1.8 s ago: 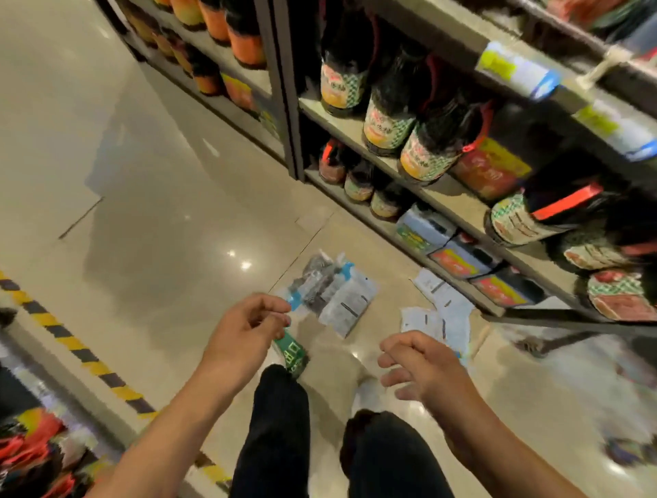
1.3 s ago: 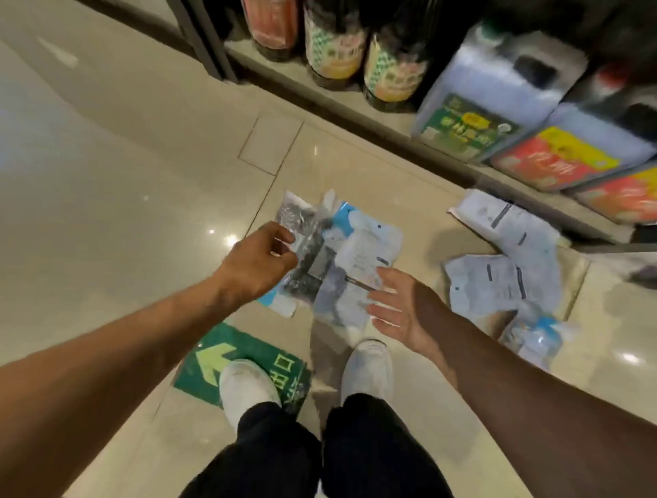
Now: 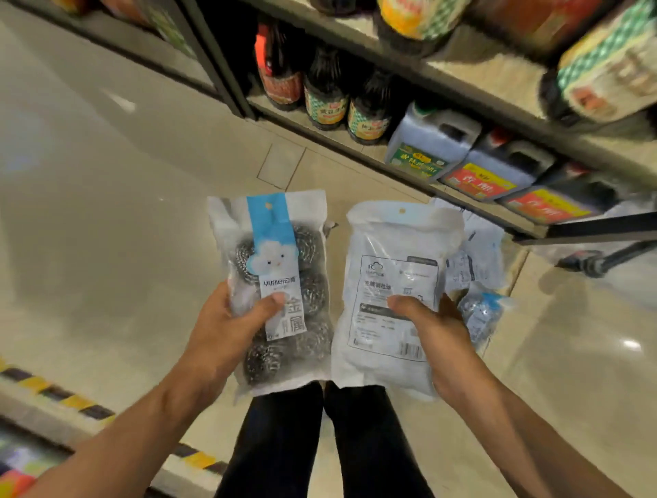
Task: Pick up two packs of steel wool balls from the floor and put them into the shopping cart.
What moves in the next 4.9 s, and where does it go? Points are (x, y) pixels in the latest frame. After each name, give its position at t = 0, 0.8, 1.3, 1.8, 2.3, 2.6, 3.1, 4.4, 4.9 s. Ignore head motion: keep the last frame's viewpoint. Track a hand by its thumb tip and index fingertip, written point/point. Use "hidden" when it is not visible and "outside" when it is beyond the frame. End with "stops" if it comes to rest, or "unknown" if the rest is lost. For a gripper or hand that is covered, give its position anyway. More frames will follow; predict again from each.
clear steel wool pack with blue label: (277, 291) hidden hidden hidden hidden hidden hidden outside outside
white-backed steel wool pack: (394, 298) hidden hidden hidden hidden hidden hidden outside outside

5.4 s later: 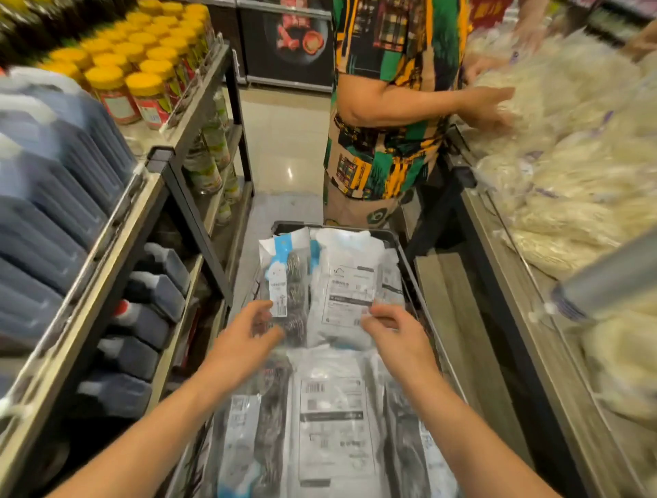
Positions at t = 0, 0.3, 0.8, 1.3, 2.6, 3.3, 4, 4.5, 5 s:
left hand: (280, 329)/(277, 303) (247, 444)/(258, 430) outside unknown
right hand: (361, 318)/(366, 309) (348, 467)/(346, 460) outside unknown

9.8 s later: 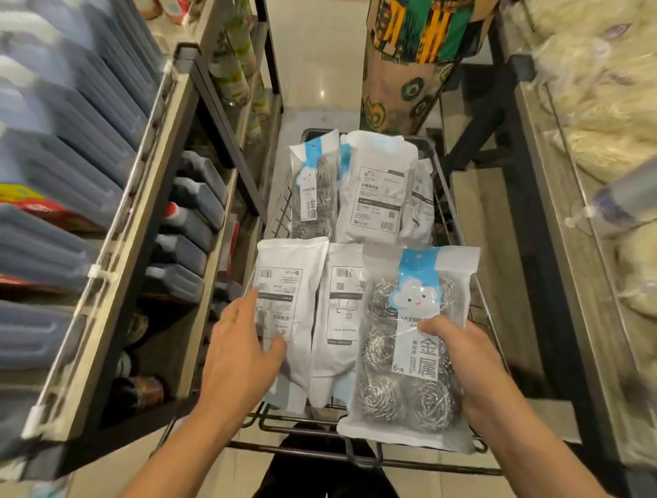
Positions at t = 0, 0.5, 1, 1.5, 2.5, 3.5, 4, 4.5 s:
white-backed steel wool pack: (284, 318) (275, 309) stops
clear steel wool pack with blue label: (413, 344) (449, 355) (436, 336) (431, 338) (425, 328) stops
left hand: (282, 336)/(257, 288) (389, 348)/(381, 292) (384, 357)/(383, 303) (379, 354)/(377, 305) outside unknown
right hand: (419, 328)/(413, 318) (459, 341)/(454, 331) (447, 321)/(452, 318) (438, 331)/(456, 326) outside outside outside outside

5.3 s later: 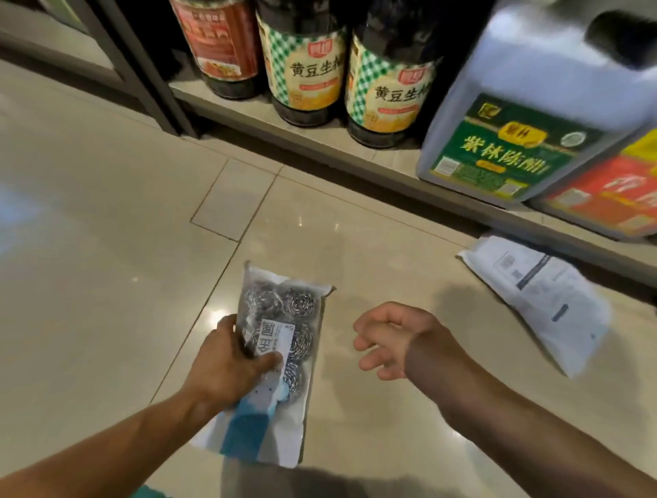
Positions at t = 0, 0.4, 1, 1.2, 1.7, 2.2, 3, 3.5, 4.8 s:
clear steel wool pack with blue label: (269, 361) (391, 337) (438, 323) (418, 340) hidden hidden hidden hidden hidden
white-backed steel wool pack: (539, 298) (552, 283) (516, 315) (527, 358) hidden hidden hidden hidden hidden
left hand: (283, 358)/(255, 332) (405, 327)/(386, 308) (449, 315)/(435, 299) (431, 335)/(420, 314) unknown
right hand: (359, 332)/(354, 340) (532, 293)/(534, 291) (508, 297)/(536, 304) (504, 347)/(510, 342) unknown

